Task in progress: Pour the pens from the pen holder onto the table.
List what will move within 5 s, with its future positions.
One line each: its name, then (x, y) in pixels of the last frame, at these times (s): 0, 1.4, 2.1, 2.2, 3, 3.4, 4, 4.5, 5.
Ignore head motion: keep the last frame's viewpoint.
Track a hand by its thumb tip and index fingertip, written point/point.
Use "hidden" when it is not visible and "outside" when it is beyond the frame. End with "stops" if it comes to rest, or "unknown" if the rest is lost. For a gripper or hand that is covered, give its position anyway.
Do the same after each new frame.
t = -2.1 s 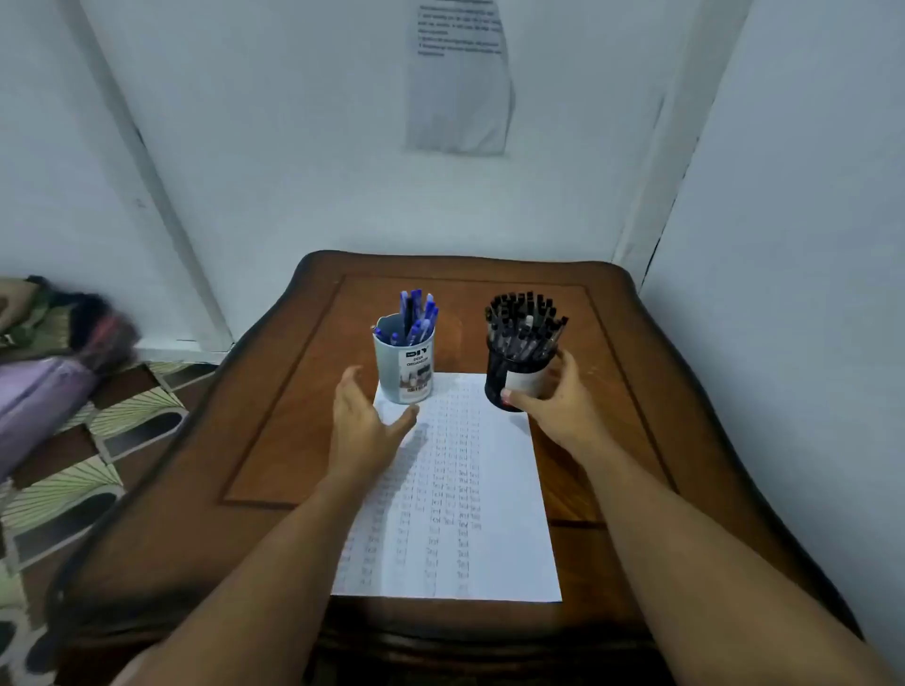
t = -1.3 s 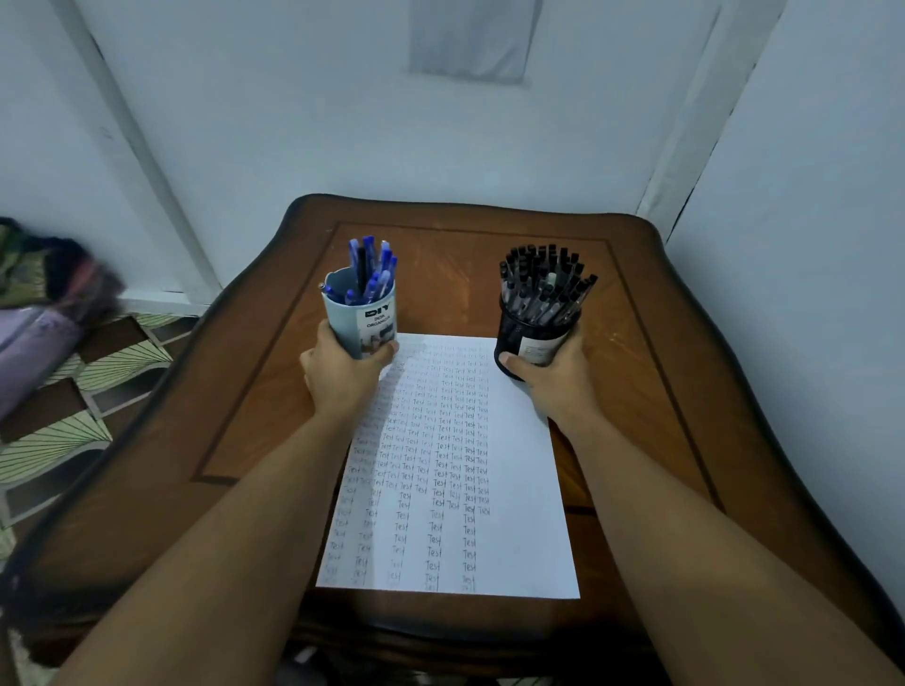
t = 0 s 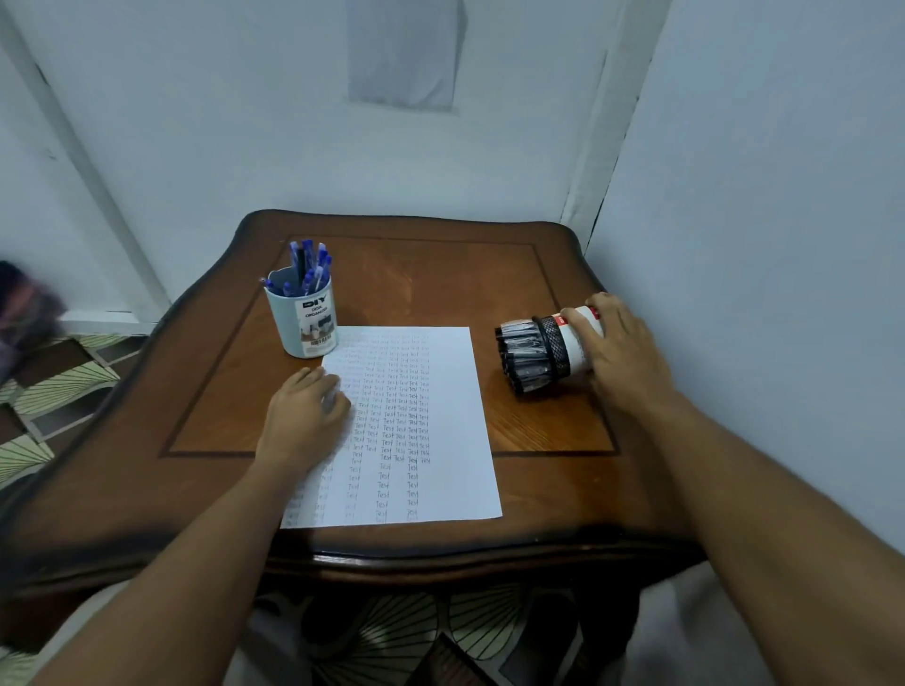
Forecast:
black mesh pen holder: (568, 344) (585, 335) (619, 323) (628, 328) (629, 346) stops
light blue pen holder: (304, 318) (304, 318) (304, 318) (304, 318) (304, 318) (304, 318) (302, 312) (298, 316) (268, 327)
bunch of black pens: (526, 355) (501, 360) stops
bunch of blue pens: (304, 270) (304, 270) (304, 270) (304, 270) (304, 270) (304, 270) (302, 269) (298, 273) (311, 314)
left hand: (334, 397)/(331, 393) (331, 394)/(332, 379) (330, 393)/(332, 381) (331, 394)/(331, 380) (338, 388)/(335, 377) (326, 366)/(301, 354) (332, 332)/(281, 302) (325, 333)/(278, 299) (280, 365)/(247, 299)
right hand: (573, 385)/(573, 317) (599, 377)/(587, 315) (601, 359)/(655, 308) (594, 354)/(662, 320) (590, 371)/(674, 355) (461, 353)/(476, 332) (405, 372)/(427, 351) (396, 384)/(406, 368) (400, 401)/(401, 400)

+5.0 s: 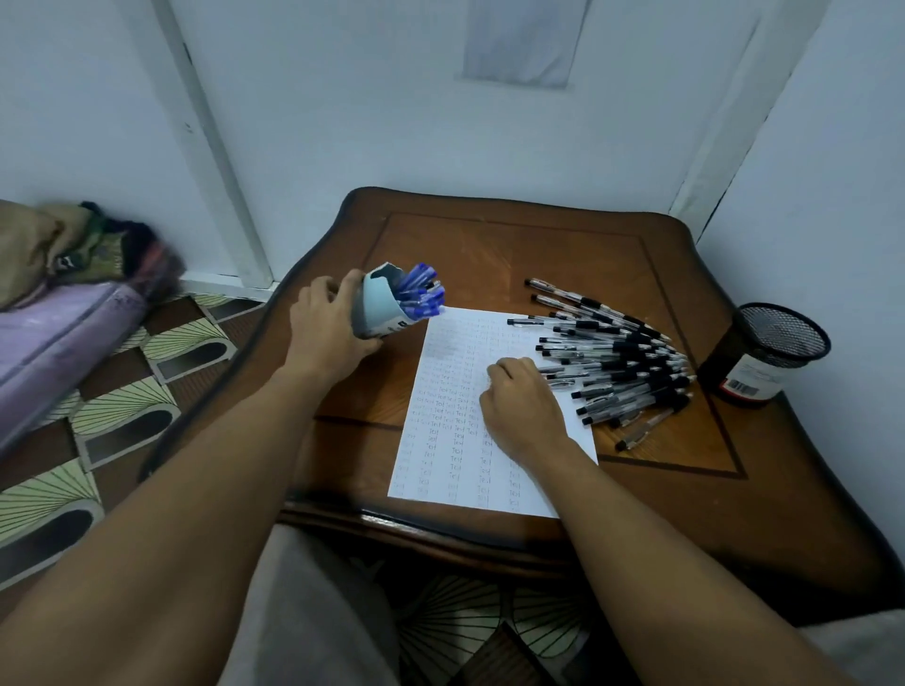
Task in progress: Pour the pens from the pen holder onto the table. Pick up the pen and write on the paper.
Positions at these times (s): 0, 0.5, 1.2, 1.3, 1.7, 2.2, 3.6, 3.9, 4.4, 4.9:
light blue pen holder: (378, 303) (361, 328) (350, 328) (347, 329) (324, 332) (286, 315) (262, 318) stops
bunch of blue pens: (419, 293) (404, 339) (423, 356) (424, 357) (410, 358) (400, 357) (400, 357) (400, 357) (400, 357) (409, 342)
left hand: (382, 341)/(359, 273) (339, 358)/(355, 287) (320, 346)/(356, 286) (316, 347)/(353, 288) (299, 347)/(326, 290) (274, 347)/(265, 280) (297, 343)/(225, 313) (325, 320)/(208, 267) (484, 356)/(472, 314) (503, 357)/(499, 331)
right hand: (496, 390)/(495, 388) (491, 386)/(494, 362) (511, 405)/(511, 404) (511, 405)/(511, 403) (509, 402)/(509, 402) (508, 401)/(508, 402) (508, 401)/(509, 397) (511, 401)/(509, 394) (549, 365)/(550, 344) (516, 359)/(531, 312)

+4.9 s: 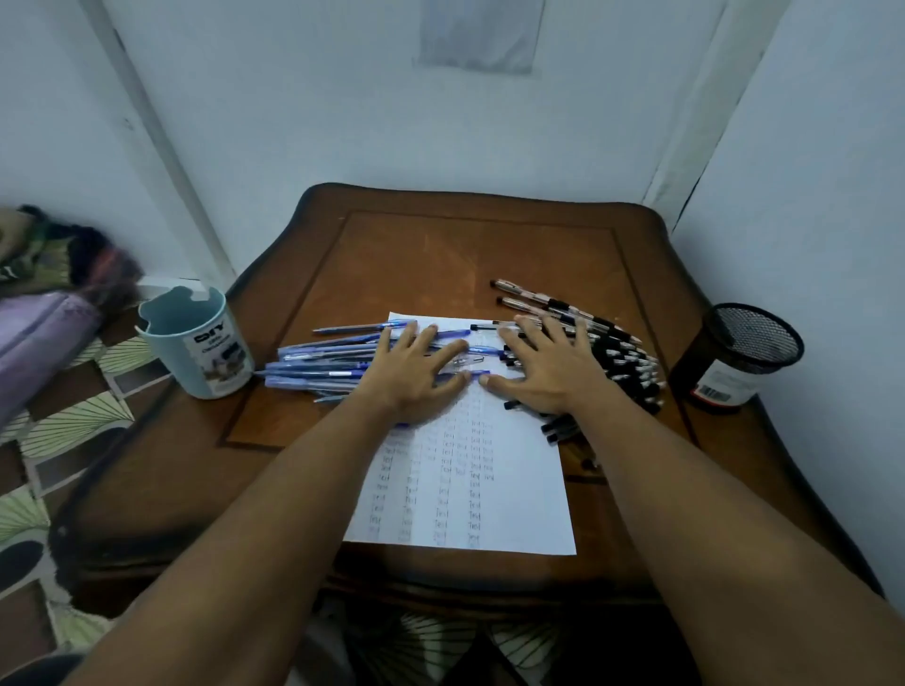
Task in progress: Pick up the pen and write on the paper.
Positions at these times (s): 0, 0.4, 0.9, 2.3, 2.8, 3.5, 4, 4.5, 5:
bunch of black pens: (594, 364) (603, 370) stops
bunch of blue pens: (361, 362) (342, 363) (341, 363) (322, 364) (316, 364) (330, 361) (323, 362) (327, 349) (324, 349)
clear pen with black grip: (543, 298) (543, 298) (543, 298) (545, 300) (533, 277) (508, 346) (505, 375) (507, 375) (522, 334)
white sheet of paper with writing: (458, 426) (458, 426) (458, 426) (458, 426) (458, 426) (458, 426) (458, 426) (441, 430) (437, 443)
left hand: (469, 370)/(466, 340) (449, 368)/(436, 352) (458, 362)/(458, 336) (435, 368)/(442, 350) (416, 379)/(417, 352) (385, 397)/(369, 408) (400, 423)/(388, 401) (403, 409)/(396, 373) (400, 412)/(393, 381)
right hand: (482, 372)/(499, 320) (518, 362)/(530, 329) (542, 350)/(546, 326) (542, 330)/(545, 319) (528, 279)/(524, 255) (503, 328)/(518, 307) (502, 354)/(517, 331) (501, 353)/(504, 334) (539, 298)/(512, 316)

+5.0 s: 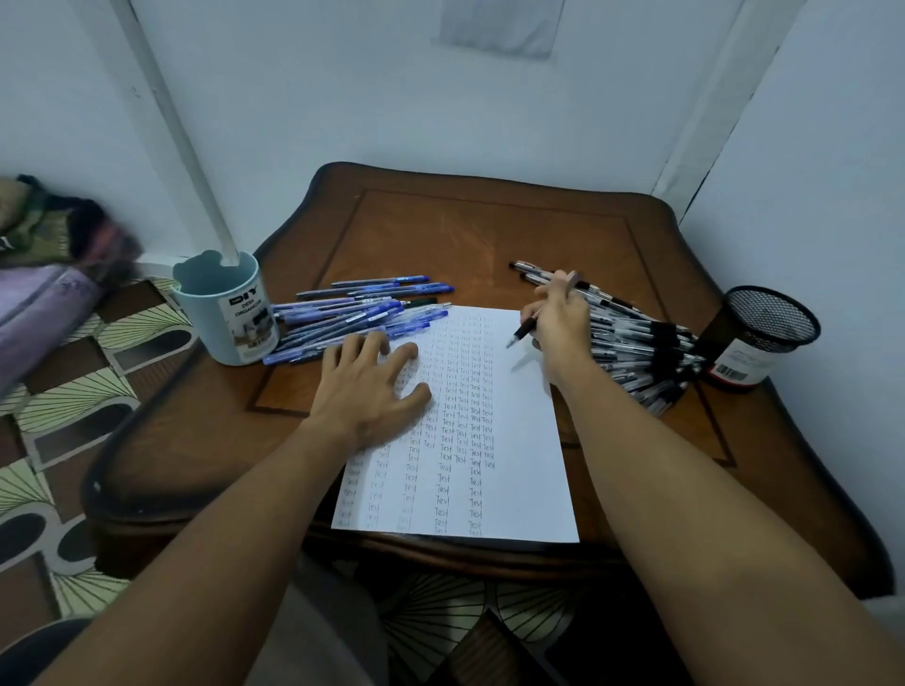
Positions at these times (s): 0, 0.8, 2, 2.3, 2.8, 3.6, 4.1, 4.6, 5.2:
clear pen with black grip: (542, 311) (542, 284) (541, 281) (547, 283) (546, 285) (540, 282) (547, 266) (576, 245) (541, 248)
right hand: (562, 274)/(534, 292) (512, 309)/(521, 297) (510, 307)/(517, 296) (515, 305)/(521, 295) (516, 305)/(523, 295) (531, 269)/(518, 275) (534, 270)/(527, 270) (578, 244)/(576, 239) (543, 249)/(549, 246)

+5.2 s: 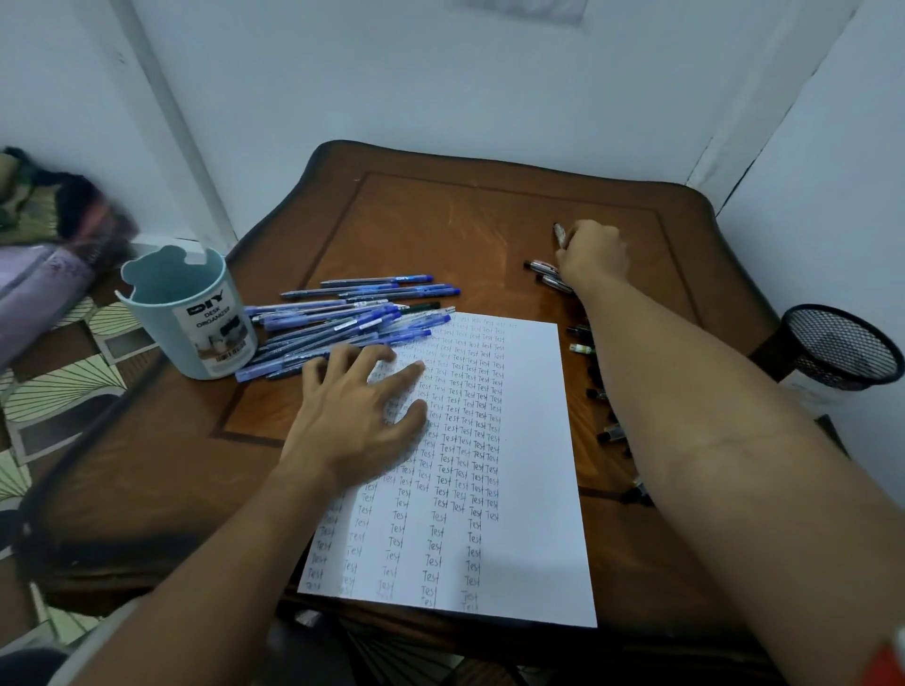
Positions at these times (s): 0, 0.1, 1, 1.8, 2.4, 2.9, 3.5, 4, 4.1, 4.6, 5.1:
clear pen with black grip: (554, 272) (554, 272) (591, 293) (601, 294) (571, 297) (564, 299) (571, 302) (567, 298) (567, 300) (574, 299) (565, 309)
right hand: (564, 244)/(571, 241) (565, 244)/(575, 238) (574, 286)/(582, 280) (594, 258)/(578, 271) (529, 317)/(542, 304) (526, 317)/(538, 305) (527, 320)/(541, 308) (527, 318)/(537, 306) (526, 320)/(538, 308) (532, 319)/(544, 309) (564, 284)/(538, 325)

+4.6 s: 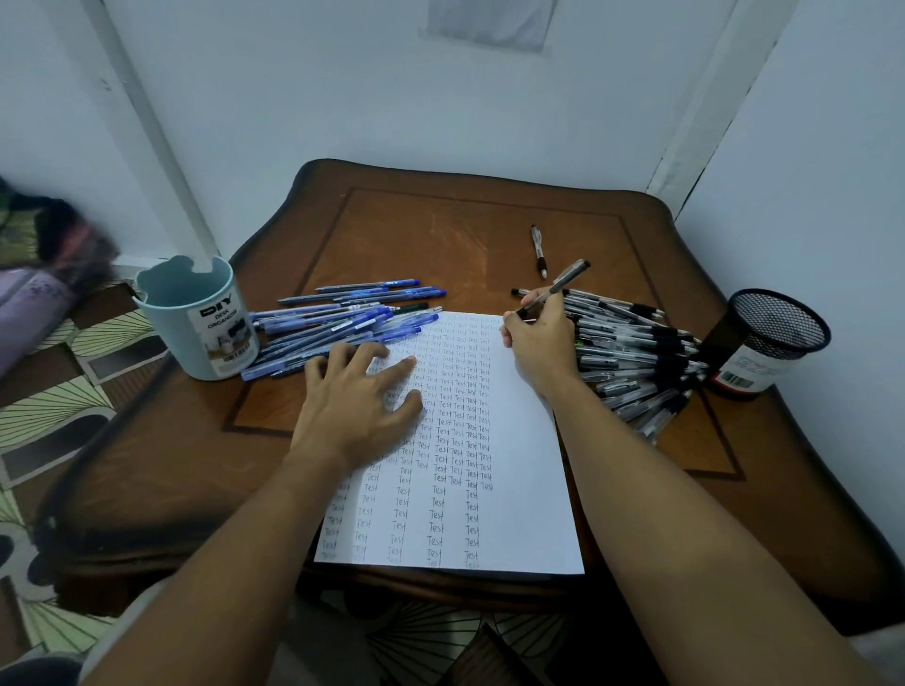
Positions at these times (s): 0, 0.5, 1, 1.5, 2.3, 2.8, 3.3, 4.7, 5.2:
clear pen with black grip: (549, 290) (542, 298) (535, 306) (539, 311) (570, 240) (545, 249) stops
clear pen with black grip: hidden hidden hidden hidden (549, 299) (549, 299) (547, 299) (555, 268) (547, 297)
right hand: (513, 315)/(523, 305) (540, 280)/(519, 320) (535, 283)/(530, 298) (540, 289)/(531, 300) (558, 249)/(562, 262) (545, 262)/(562, 262) (537, 295)/(537, 291) (568, 247)/(545, 229) (557, 272)/(559, 277)

